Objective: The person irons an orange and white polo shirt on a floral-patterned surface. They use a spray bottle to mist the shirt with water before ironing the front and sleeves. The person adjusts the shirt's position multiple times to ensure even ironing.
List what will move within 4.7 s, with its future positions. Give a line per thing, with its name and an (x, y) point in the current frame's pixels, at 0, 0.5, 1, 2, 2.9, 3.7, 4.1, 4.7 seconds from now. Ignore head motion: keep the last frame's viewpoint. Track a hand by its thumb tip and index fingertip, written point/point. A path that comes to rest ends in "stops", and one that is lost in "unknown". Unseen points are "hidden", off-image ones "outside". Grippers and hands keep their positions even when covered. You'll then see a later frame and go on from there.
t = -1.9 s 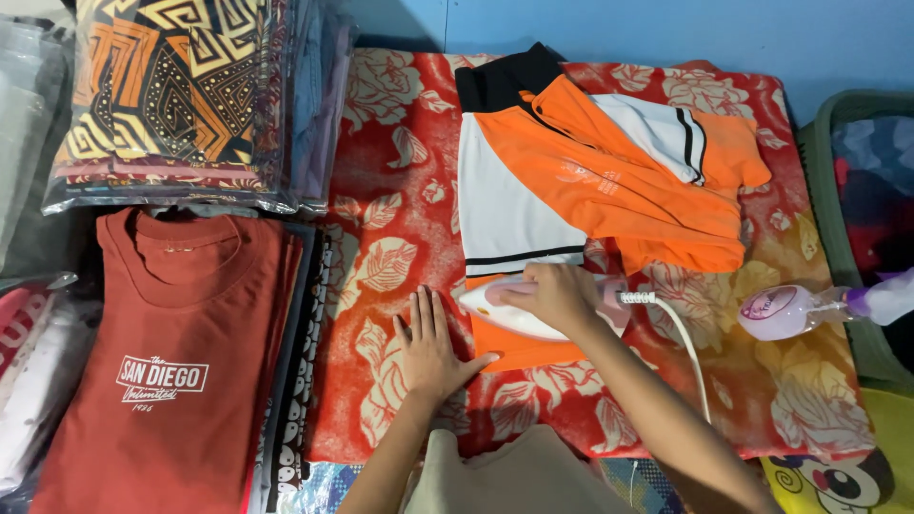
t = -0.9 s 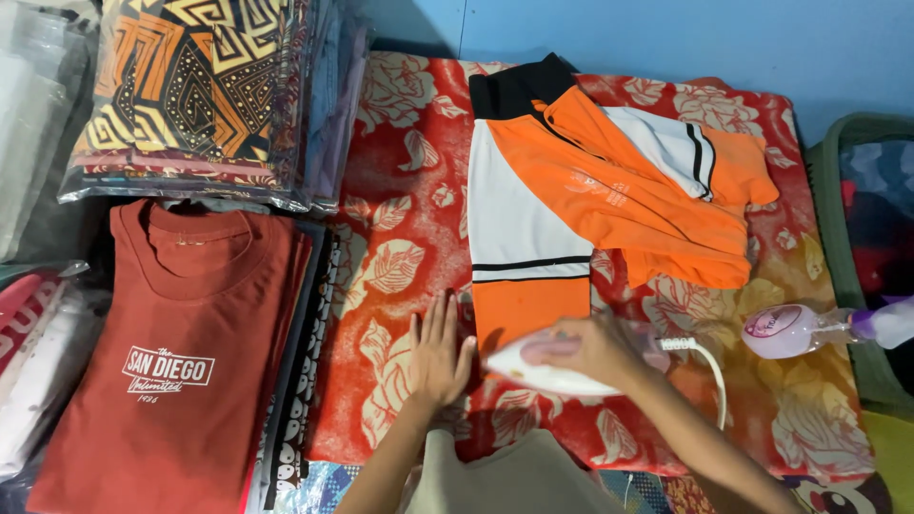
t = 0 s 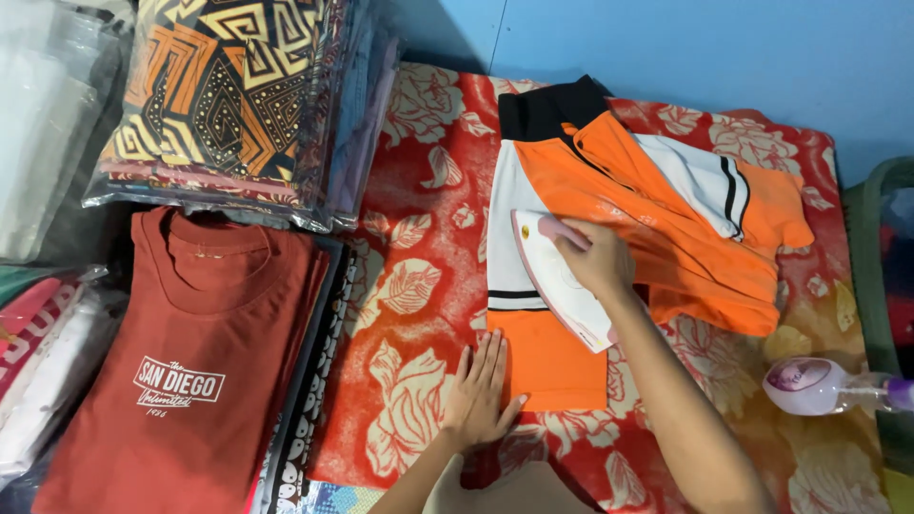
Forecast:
white and pink iron: (571, 278) (535, 242) (548, 251) (536, 220) (522, 247) (512, 239) (589, 325) (551, 332)
right hand: (554, 242)/(567, 226) (515, 211)/(514, 196) (518, 223)/(530, 212) (518, 171)/(532, 177) (487, 234)/(491, 216) (477, 206)/(491, 196) (559, 288)/(575, 278) (520, 296)/(536, 283)

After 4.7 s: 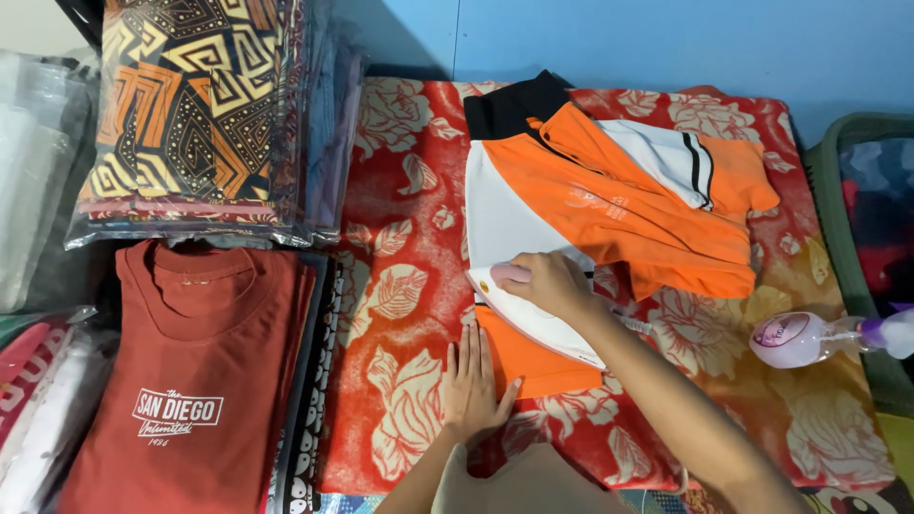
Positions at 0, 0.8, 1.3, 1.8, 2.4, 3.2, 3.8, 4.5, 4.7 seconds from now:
orange and white polo shirt: (597, 214) (597, 214) (597, 214) (597, 214) (597, 214) (597, 214) (595, 211) (607, 220) (595, 247)
white and pink iron: (540, 310) (523, 229) (497, 211) (487, 232) (472, 224) (598, 370) (802, 408) (828, 408) (828, 408)
left hand: (519, 379)/(480, 332) (520, 374)/(481, 327) (517, 372)/(480, 326) (515, 370)/(479, 324) (516, 369)/(474, 323) (460, 329)/(455, 310) (470, 250)/(462, 251) (454, 257)/(456, 258) (428, 320)/(433, 313)
right hand: (506, 279)/(520, 266) (511, 185)/(518, 192) (478, 168)/(489, 166) (445, 214)/(461, 197) (435, 199)/(441, 187) (568, 373)/(569, 342) (816, 356)/(865, 354) (868, 344)/outside (749, 270)/(777, 253)

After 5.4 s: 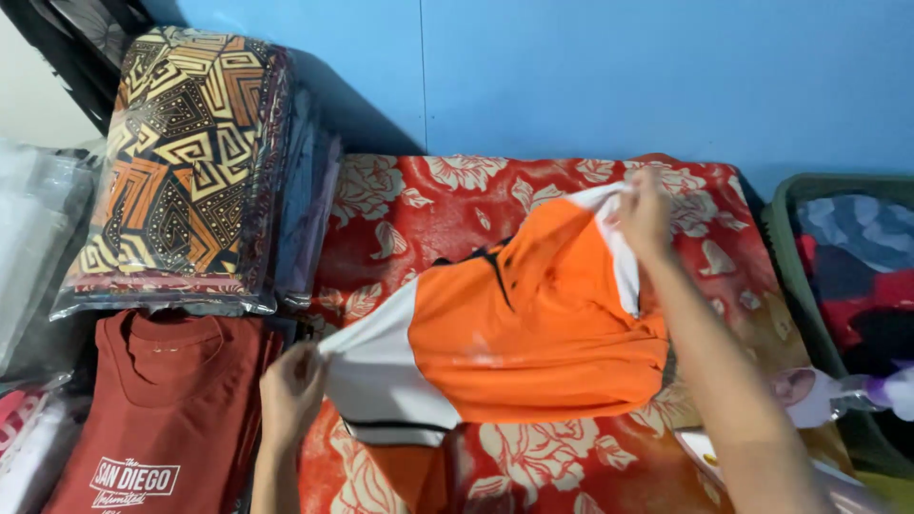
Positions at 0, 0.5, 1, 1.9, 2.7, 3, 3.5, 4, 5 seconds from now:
orange and white polo shirt: (514, 336) (594, 338) (546, 273) (517, 302) (512, 337) (510, 329) (585, 119) (554, 311) (531, 326)
white and pink iron: (743, 471) (743, 471) (743, 471) (786, 496) (796, 490) stops
left hand: (326, 362)/(318, 353) (306, 311)/(298, 303) outside (393, 387)/(387, 395) (363, 433)/(346, 446) (341, 460)/(351, 469) (278, 36)/(310, 38) (325, 353)/(328, 344) (389, 273)/(379, 275)
right hand: (631, 192)/(630, 187) (906, 428)/outside outside (765, 461)/(806, 444) (674, 469)/(684, 466) (685, 497)/(684, 502) outside (806, 382)/(809, 364) (670, 267)/(680, 264)

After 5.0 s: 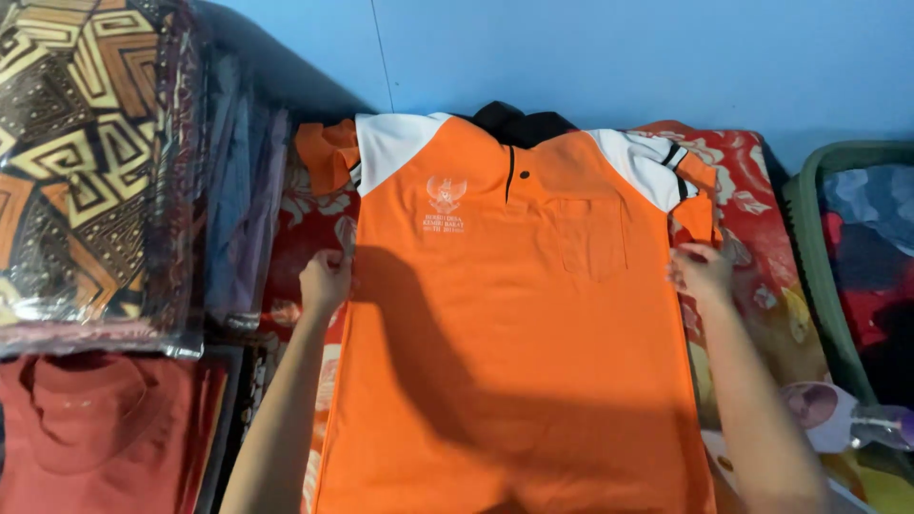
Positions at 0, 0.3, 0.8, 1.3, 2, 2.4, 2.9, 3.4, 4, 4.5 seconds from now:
orange and white polo shirt: (514, 321) (513, 310) (519, 296) (503, 333) stops
white and pink iron: (785, 478) (785, 478) (785, 478) (778, 489) outside stops
purple spray bottle: (850, 421) (850, 421) (850, 421) (850, 421) (860, 409) (866, 403) (528, 498) (485, 511) outside outside
left hand: (352, 263)/(342, 265) (363, 191)/(368, 201) (390, 201)/(344, 182) (430, 373)/(398, 332) outside outside/(655, 504) (327, 435)/(302, 390) (307, 426)/(300, 388) (303, 429)/(294, 392) (292, 434)/(290, 397)
right hand: (672, 251)/(682, 247) (654, 205)/(658, 212) (682, 226)/(711, 210) (732, 439)/(762, 428) (845, 436)/outside (886, 368)/(909, 354) (501, 450)/(504, 410) (454, 467)/(454, 468) outside outside

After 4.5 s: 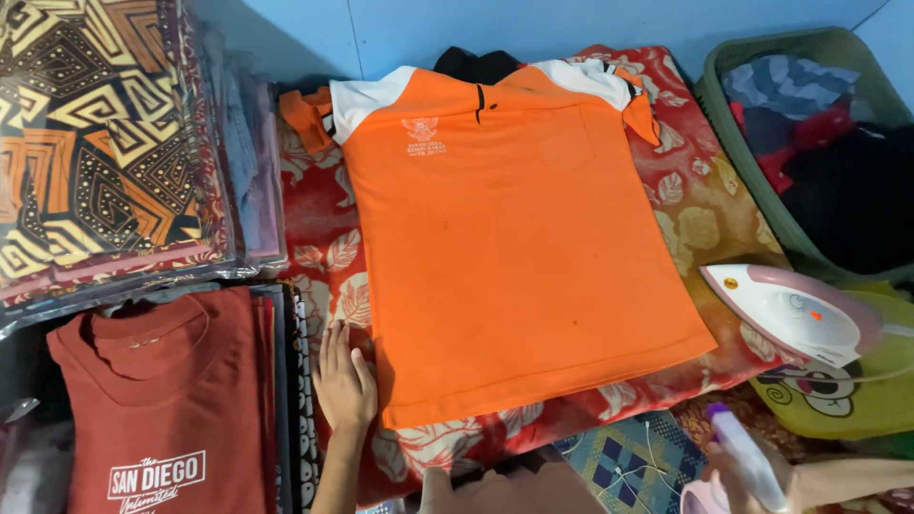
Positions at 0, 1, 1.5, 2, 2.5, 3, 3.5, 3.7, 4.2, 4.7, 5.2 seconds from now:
white and pink iron: (788, 313) (788, 313) (788, 313) (762, 288) (445, 325) (412, 317) (403, 287) (413, 344) (413, 333) (414, 349) (415, 353)
purple spray bottle: (731, 478) (674, 280) (763, 185) (737, 188) stops
left hand: (357, 352)/(346, 324) (375, 347)/(351, 328) (399, 353)/(353, 332) (396, 346)/(354, 327) (379, 351)/(358, 324) (367, 359)/(357, 327) (369, 367)/(358, 330) (367, 374)/(354, 331) (366, 371)/(355, 331) (367, 372)/(361, 331) (364, 373)/(364, 337)
right hand: (711, 458)/(713, 422) (668, 251)/(660, 232) (756, 173)/(805, 144) (781, 307)/(757, 264) (439, 312)/(456, 308) (410, 295)/(421, 300) (399, 258)/(410, 264) (406, 324)/(416, 328) (403, 309)/(415, 317) (401, 334)/(412, 340) (395, 329)/(407, 331)

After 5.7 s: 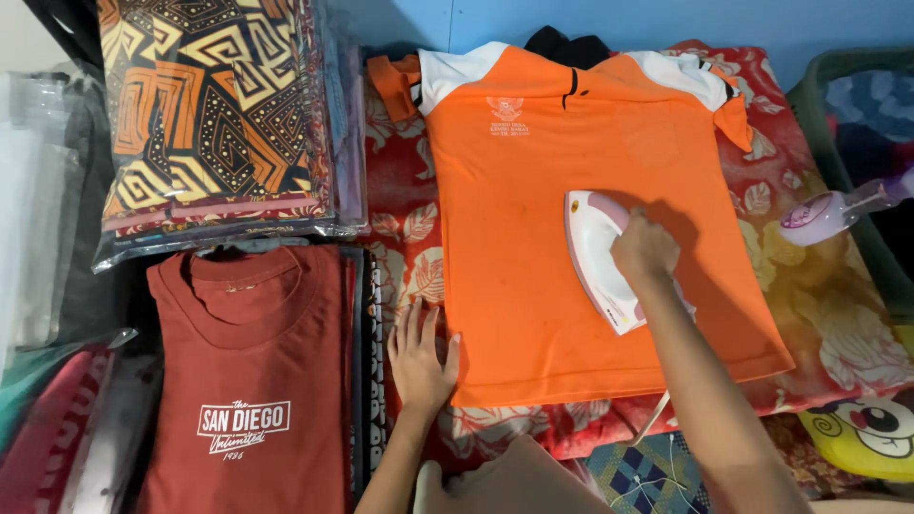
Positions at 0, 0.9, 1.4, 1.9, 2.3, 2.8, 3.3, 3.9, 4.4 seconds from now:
white and pink iron: (614, 261) (597, 320) (560, 312) (540, 289) (504, 311) (500, 286) (581, 310) (647, 341) (629, 324)
left hand: (459, 333)/(437, 306) (455, 332)/(438, 307) (454, 331)/(438, 306) (448, 334)/(435, 306) (439, 330)/(435, 302) (437, 334)/(440, 301) (496, 313)/(485, 280) (527, 319)/(512, 280) (491, 326)/(482, 289)
right hand: (615, 241)/(630, 221) (594, 314)/(606, 297) (563, 304)/(573, 287) (525, 274)/(529, 269) (488, 287)/(497, 288) (483, 262)/(490, 263) (578, 295)/(584, 293) (647, 344)/(635, 313) (599, 325)/(586, 302)

